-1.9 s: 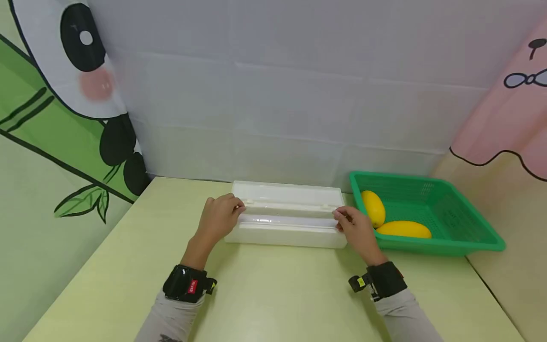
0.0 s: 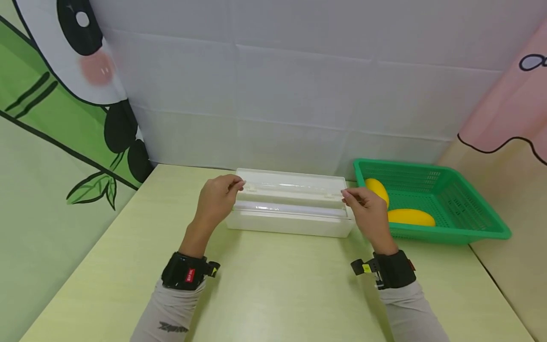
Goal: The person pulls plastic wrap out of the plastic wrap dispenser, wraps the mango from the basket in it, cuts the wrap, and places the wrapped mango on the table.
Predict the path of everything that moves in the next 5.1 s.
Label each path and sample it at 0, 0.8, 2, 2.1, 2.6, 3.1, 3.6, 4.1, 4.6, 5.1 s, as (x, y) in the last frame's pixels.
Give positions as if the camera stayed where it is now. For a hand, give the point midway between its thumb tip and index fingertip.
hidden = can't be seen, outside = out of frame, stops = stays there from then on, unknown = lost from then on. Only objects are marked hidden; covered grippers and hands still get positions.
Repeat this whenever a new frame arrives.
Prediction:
clear plastic wrap sheet: (293, 192) (297, 186) (301, 179) stops
left hand: (236, 184) (239, 177) (241, 170) (241, 169) (240, 170) (238, 167) (239, 166) (238, 165) (236, 163) (234, 162)
right hand: (335, 193) (341, 186) (348, 177) (349, 177) (351, 179) (353, 177) (357, 176) (360, 176) (362, 174) (365, 174)

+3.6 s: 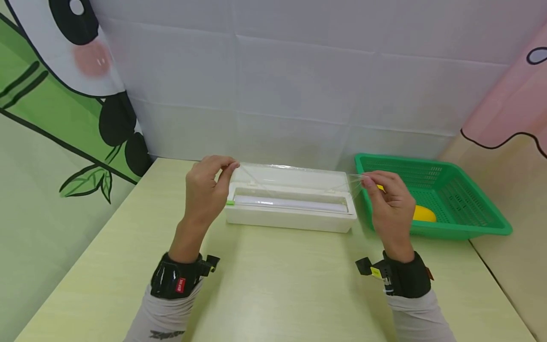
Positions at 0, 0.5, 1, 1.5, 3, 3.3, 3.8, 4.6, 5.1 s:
clear plastic wrap sheet: (297, 181) (297, 181) (297, 179) (297, 179) (301, 179) (300, 178) (300, 179) (304, 182) (311, 178)
left hand: (231, 165) (230, 164) (228, 163) (225, 161) (225, 160) (222, 159) (219, 159) (221, 162) (227, 159)
right hand: (356, 180) (359, 179) (362, 178) (365, 179) (378, 178) (380, 178) (385, 178) (392, 183) (400, 177)

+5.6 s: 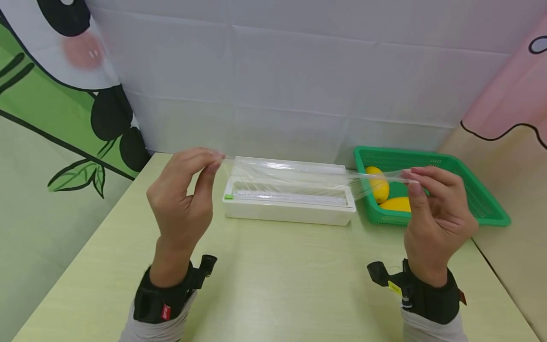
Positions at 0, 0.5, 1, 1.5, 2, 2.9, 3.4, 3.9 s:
clear plastic wrap sheet: (303, 177) (304, 179) (306, 184) (290, 223) (286, 272) (289, 277) stops
left hand: (213, 158) (212, 161) (208, 166) (182, 224) (189, 340) unknown
right hand: (402, 179) (407, 179) (417, 184) (408, 250) outside outside (328, 336) (327, 326)

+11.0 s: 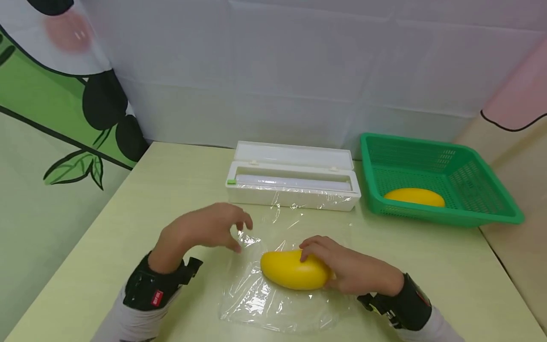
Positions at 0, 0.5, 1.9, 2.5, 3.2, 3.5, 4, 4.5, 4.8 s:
clear plastic wrap sheet: (289, 263) (289, 263) (294, 256) (296, 247) (297, 244) stops
left hand: (237, 239) (234, 298) (235, 295) (232, 281) (253, 252) (262, 249) (264, 247) (262, 250) (262, 257)
right hand: (305, 273) (316, 278) (343, 305) (343, 290) (326, 265) (324, 262) (325, 256) stops

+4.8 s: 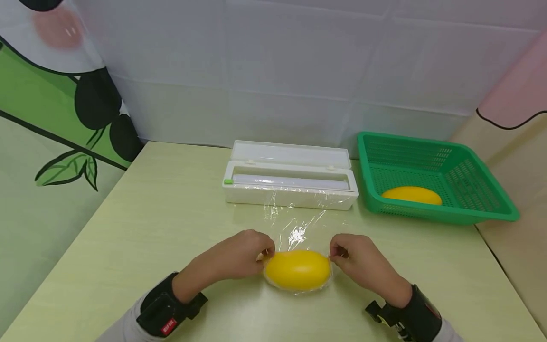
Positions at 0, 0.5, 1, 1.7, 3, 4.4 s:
clear plastic wrap sheet: (295, 242) (295, 241) (294, 239) (293, 237) (294, 225) (294, 217)
yellow mango: (297, 270) (296, 268) (297, 265) (296, 262) (297, 241) (297, 228)
left hand: (260, 259) (264, 267) (264, 266) (265, 260) (265, 227) (266, 216)
right hand: (323, 258) (321, 259) (322, 259) (323, 258) (317, 243) (311, 223)

